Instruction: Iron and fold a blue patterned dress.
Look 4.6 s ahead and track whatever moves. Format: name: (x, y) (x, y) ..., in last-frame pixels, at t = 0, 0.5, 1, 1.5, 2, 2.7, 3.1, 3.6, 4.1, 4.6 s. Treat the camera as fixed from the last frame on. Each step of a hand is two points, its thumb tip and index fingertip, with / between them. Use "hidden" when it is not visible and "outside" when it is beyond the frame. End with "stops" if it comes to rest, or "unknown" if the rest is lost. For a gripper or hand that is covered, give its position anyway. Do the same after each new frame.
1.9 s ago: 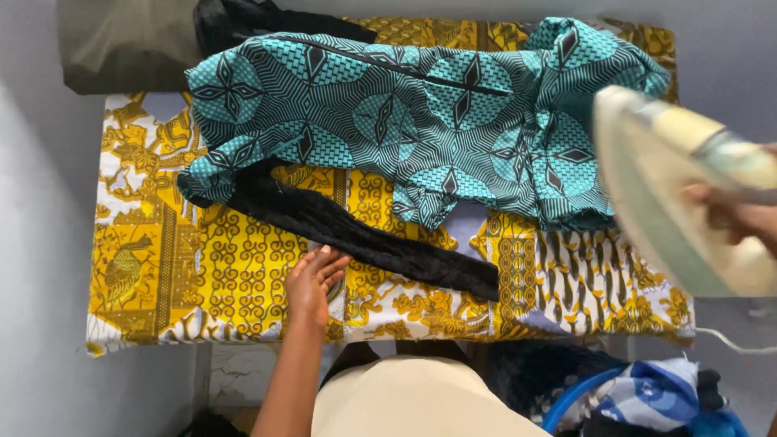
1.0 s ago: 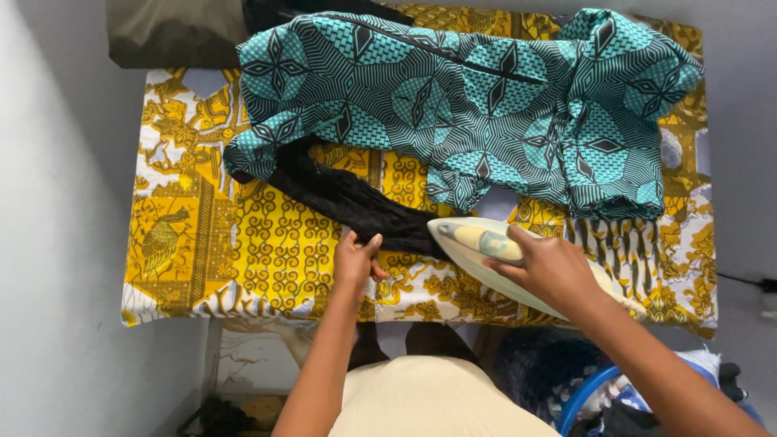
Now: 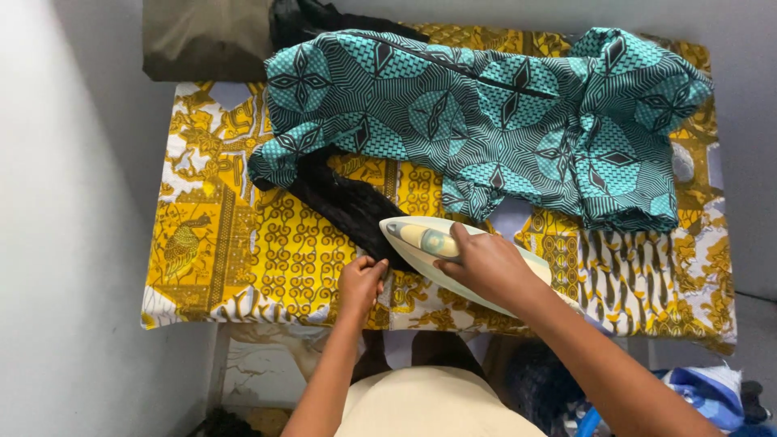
cream electric iron: (459, 259) (442, 237) (417, 237) (402, 227) (378, 215) (362, 211) (362, 226) (341, 216) (399, 233) (362, 216)
left hand: (386, 258)/(381, 269) (387, 262)/(384, 271) (309, 191)/(291, 185) (326, 161)/(331, 162) (318, 137)/(318, 137) (287, 174)/(283, 183) (266, 186)/(271, 186) (252, 186)/(252, 177) stops
right hand: (436, 263)/(459, 237) (419, 230)/(443, 209) (388, 231)/(412, 208) (375, 234)/(397, 207) (350, 211)/(382, 192) (345, 200)/(368, 187) (344, 230)/(359, 210) (320, 210)/(342, 191) (385, 220)/(408, 205) (343, 202)/(369, 183)

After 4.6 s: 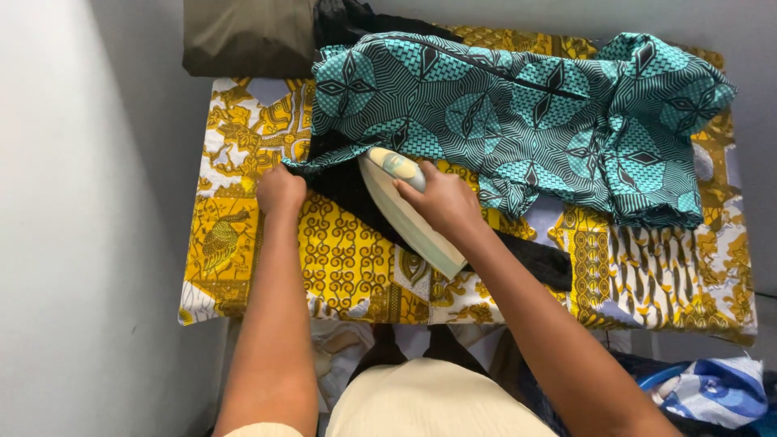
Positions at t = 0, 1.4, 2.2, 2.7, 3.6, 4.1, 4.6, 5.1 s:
cream electric iron: (410, 204) (565, 282) (639, 260) (549, 243) (439, 199) (445, 185) (522, 235) (608, 258)
blue patterned dress with black sleeves: (507, 126) (519, 112) stops
left hand: (290, 177)/(286, 174) (454, 219)/(432, 184) (465, 224)/(448, 192) (419, 224)/(394, 197) (369, 224)/(356, 205) (372, 234)/(365, 213) (362, 223)/(359, 207) (400, 224)/(398, 209)
right hand: (395, 189)/(415, 172) (553, 282)/(577, 275) (618, 267)/(633, 252) (522, 258)/(527, 234) (407, 201)/(424, 183) (413, 169)/(440, 160) (500, 222)/(516, 197) (584, 250)/(599, 226)

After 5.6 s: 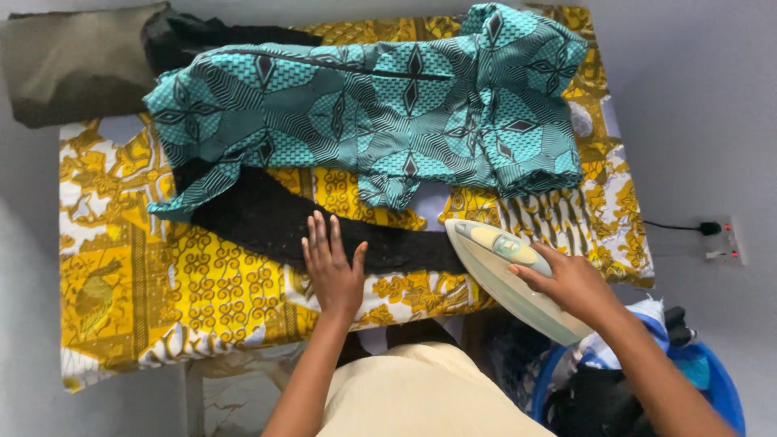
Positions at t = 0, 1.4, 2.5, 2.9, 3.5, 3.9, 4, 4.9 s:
cream electric iron: (517, 274) outside (597, 2) stops
blue patterned dress with black sleeves: (370, 119) (363, 142) (375, 124) (374, 123) (311, 182) (309, 182) (309, 176) (352, 173)
left hand: (364, 243)/(331, 216) (270, 267)/(268, 259) (195, 173)/(162, 182) (148, 134)/(144, 133) outside (68, 255)/(16, 257) (137, 229)/(92, 218) (317, 266)/(314, 223)
right hand: (513, 272)/(532, 245) (656, 13)/(643, 6) (461, 175)/(458, 143) (470, 182)/(464, 146) (403, 246)/(403, 232) (405, 240)/(414, 226) (427, 235)/(434, 215) (456, 269)/(448, 221)

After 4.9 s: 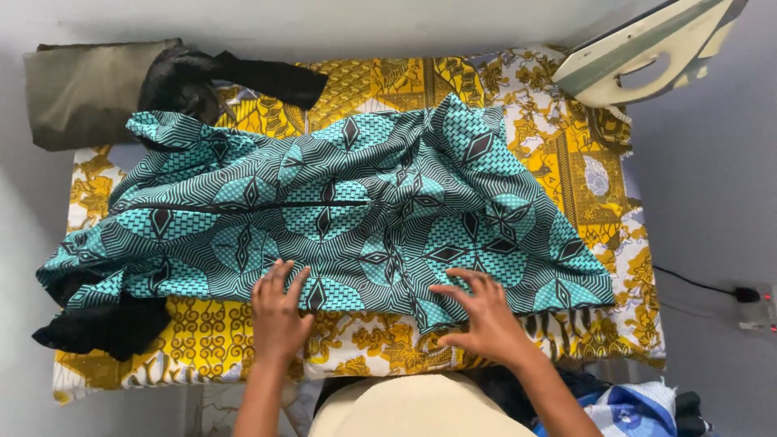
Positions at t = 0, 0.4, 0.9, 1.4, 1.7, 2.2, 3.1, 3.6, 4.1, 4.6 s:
blue patterned dress with black sleeves: (352, 218) (349, 213) (336, 220) (251, 192) (202, 209) (237, 208) (214, 205) (208, 202) (350, 191) (345, 202)
left hand: (307, 311)/(308, 269) (239, 280)/(242, 241) (269, 306)/(284, 258) (68, 268)/(60, 264) (25, 297)/(5, 268) (261, 247)/(226, 232) (273, 176)/(266, 188) (272, 124)/(254, 127) (574, 89)/(550, 58) (460, 189)/(457, 176)
right hand: (444, 335)/(441, 284) (472, 290)/(457, 268) (323, 190)/(311, 147) (196, 90)/(174, 62) (91, 129)/(61, 76) (372, 188)/(398, 175) (386, 228)/(377, 199) (389, 249)/(377, 223) (594, 293)/(601, 272) (611, 289)/(619, 295)

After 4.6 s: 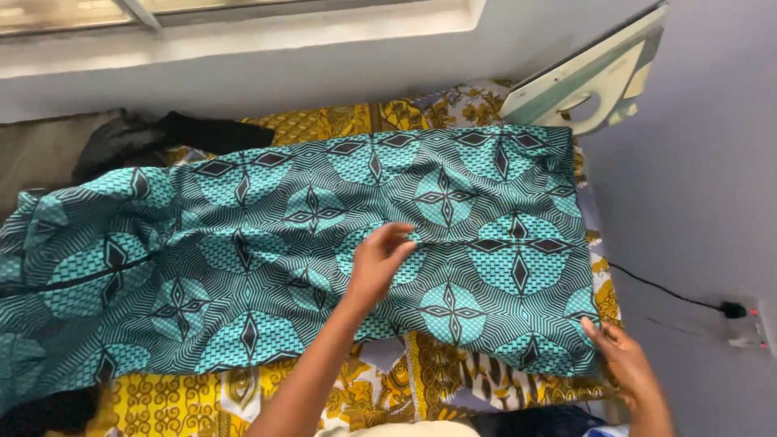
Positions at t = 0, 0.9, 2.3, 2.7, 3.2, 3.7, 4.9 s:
blue patterned dress with black sleeves: (316, 255) (301, 276) (332, 300) (324, 308) (324, 291) (333, 262) (282, 269)
left hand: (412, 248)/(409, 233) (122, 380)/(133, 365) (119, 384)/(104, 378) (115, 401)/(92, 413) (227, 370)/(241, 340) (229, 254)/(233, 235) (162, 346)/(157, 308)
right hand: (587, 327)/(600, 329) (615, 321)/(637, 308) (589, 232)/(600, 233) (578, 217)/(578, 207) (585, 279)/(589, 255) (588, 183)/(600, 178) (271, 302)/(272, 280)

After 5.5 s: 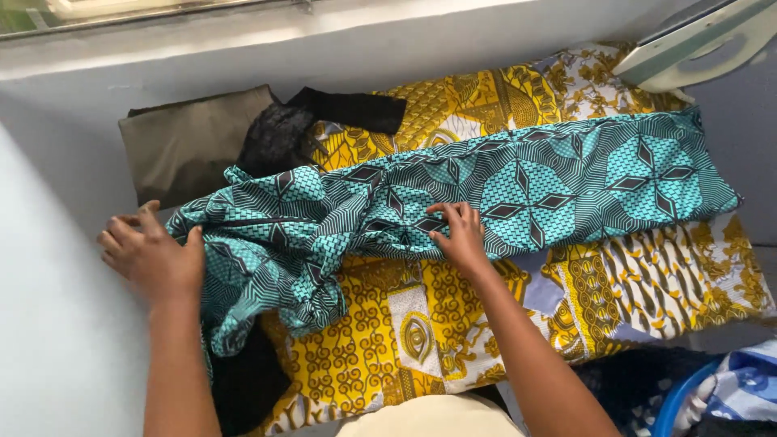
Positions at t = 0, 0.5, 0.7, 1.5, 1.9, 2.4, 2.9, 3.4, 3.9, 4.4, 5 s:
blue patterned dress with black sleeves: (413, 206) (406, 207) (409, 207) (411, 205) (409, 202) (410, 203) (425, 199) (427, 199) (441, 201) stops
left hand: (199, 231)/(163, 217) (275, 297)/(282, 265) (224, 261)/(226, 249) (327, 259)/(329, 251) (280, 225)/(262, 220) (262, 235)/(263, 229) (341, 248)/(332, 248) (411, 167)/(410, 149) (407, 167)/(396, 145) (371, 174)/(367, 149) (367, 184)/(372, 172)
right hand: (429, 237)/(429, 211) (427, 236)/(429, 211) (429, 236)/(431, 212) (422, 238)/(425, 215) (424, 236)/(427, 213) (430, 232)/(431, 212) (572, 165)/(570, 152) (586, 138)/(585, 124) (598, 138)/(599, 112) (653, 131)/(651, 109) (679, 143)/(685, 127)

